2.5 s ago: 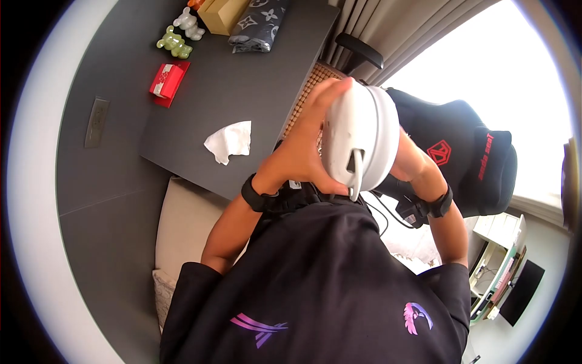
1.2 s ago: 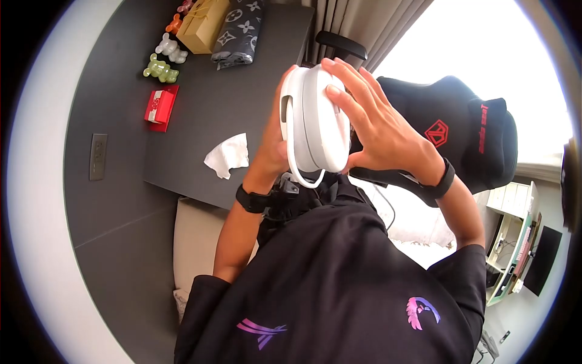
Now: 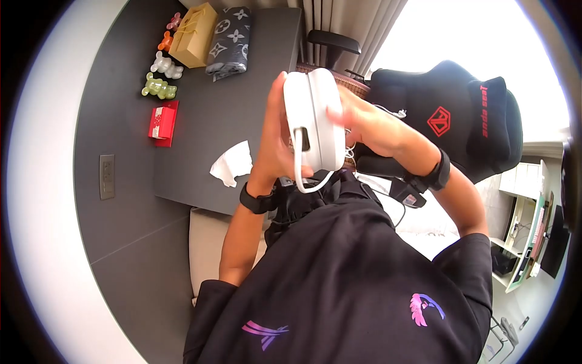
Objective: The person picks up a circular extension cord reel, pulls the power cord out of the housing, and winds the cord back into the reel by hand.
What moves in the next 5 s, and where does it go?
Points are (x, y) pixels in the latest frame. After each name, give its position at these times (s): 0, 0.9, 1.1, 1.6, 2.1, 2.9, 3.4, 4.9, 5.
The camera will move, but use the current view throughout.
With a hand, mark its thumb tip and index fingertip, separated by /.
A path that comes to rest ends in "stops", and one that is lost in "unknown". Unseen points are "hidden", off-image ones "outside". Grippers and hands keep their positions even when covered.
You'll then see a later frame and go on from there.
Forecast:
white round extension cord reel: (315, 120) (330, 126) (315, 116) (311, 124) (318, 127) (341, 139) (309, 130) (332, 140) (339, 144)
left hand: (320, 180)/(278, 72) (326, 181)/(311, 85) (318, 176)/(279, 73) (284, 157)/(294, 78) (322, 187)/(284, 76) (311, 180)/(356, 177) (312, 203)/(276, 77) (335, 205)/(330, 121) (338, 201)/(359, 172)
right hand: (327, 111)/(314, 89) (345, 74)/(310, 98) (349, 114)/(323, 80) (327, 180)/(313, 85) (334, 174)/(321, 76) (368, 109)/(313, 111) (356, 217)/(333, 72) (363, 221)/(334, 66) (397, 206)/(320, 81)

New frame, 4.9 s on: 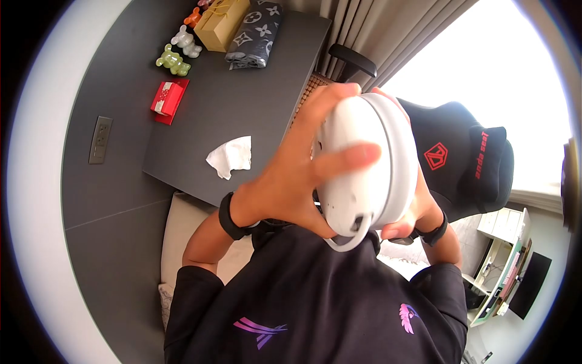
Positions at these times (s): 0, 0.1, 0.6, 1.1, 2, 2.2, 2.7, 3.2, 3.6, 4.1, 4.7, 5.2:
white round extension cord reel: (366, 164) (371, 168) (355, 161) (343, 162) (358, 168) (343, 149) (353, 153) (347, 132) (346, 135) (349, 119) (360, 131) (378, 134)
left hand: (349, 220)/(384, 153) (351, 217)/(393, 199) (336, 227)/(340, 103) (331, 208)/(332, 95) (329, 210)/(379, 179) (334, 214)/(325, 94) (347, 216)/(333, 95) (347, 171)/(317, 67) (344, 157)/(327, 72) (354, 173)/(325, 57) (356, 182)/(348, 84) (382, 162)/(371, 93)
right hand: (382, 239)/(375, 94) (413, 231)/(361, 105) (385, 231)/(407, 100) (344, 209)/(363, 148) (412, 156)/(347, 134) (363, 222)/(404, 112) (362, 203)/(376, 97) (356, 216)/(371, 95) (347, 187)/(376, 90) (358, 189)/(383, 81) (387, 134)/(358, 102) (367, 186)/(402, 99)

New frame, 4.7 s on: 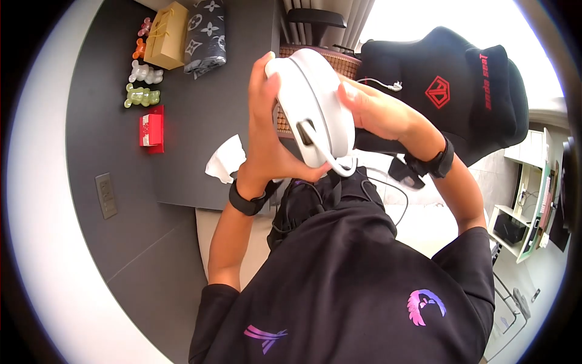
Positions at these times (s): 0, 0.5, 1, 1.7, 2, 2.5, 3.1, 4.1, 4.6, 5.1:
white round extension cord reel: (311, 107) (331, 103) (401, 108) (442, 101) (439, 123) (433, 120) (431, 109) (420, 99) (418, 107) (419, 114)
left hand: (331, 163)/(265, 64) (342, 140)/(314, 54) (408, 142)/(368, 46) (432, 154)/(444, 61) (451, 137)/(408, 65) (445, 139)/(405, 69) (441, 120)/(406, 60) (432, 115)/(393, 51) (432, 144)/(404, 58) (431, 149)/(396, 60)
right hand: (337, 103)/(309, 69) (341, 168)/(345, 49) (413, 154)/(420, 45) (474, 103)/(425, 55) (426, 179)/(456, 90) (426, 176)/(449, 82) (414, 156)/(454, 80) (415, 147)/(428, 80) (444, 92)/(400, 96) (438, 118)/(406, 79)

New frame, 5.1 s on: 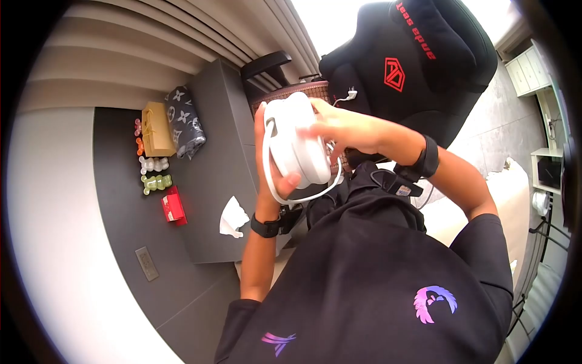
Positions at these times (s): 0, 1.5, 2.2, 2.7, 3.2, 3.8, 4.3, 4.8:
white round extension cord reel: (297, 140) (286, 157) (281, 140) (283, 133) (280, 122) (291, 128) (274, 125) (265, 120)
left hand: (302, 175)/(259, 103) (274, 184)/(257, 119) (273, 164)/(251, 101) (255, 145)/(263, 99) (284, 150)/(243, 90) (317, 173)/(260, 103) (276, 158)/(239, 89) (273, 155)/(225, 87)
right hand: (300, 138)/(293, 105) (310, 188)/(277, 116) (302, 171)/(266, 96) (313, 159)/(267, 97) (289, 135)/(278, 71) (292, 91)/(283, 111) (303, 168)/(266, 73) (308, 175)/(262, 72)

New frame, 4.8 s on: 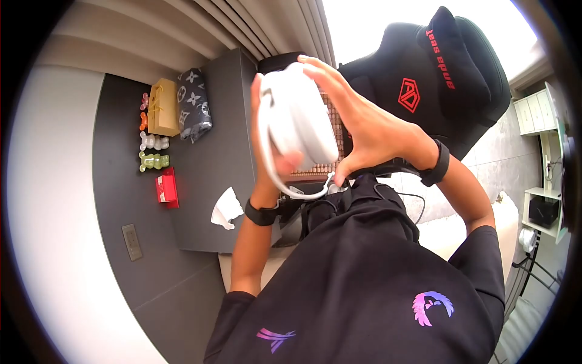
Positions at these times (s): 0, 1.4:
white round extension cord reel: (298, 116) (295, 135)
left hand: (304, 153)/(258, 76) (301, 171)/(254, 87)
right hand: (327, 177)/(307, 70) (305, 170)/(297, 72)

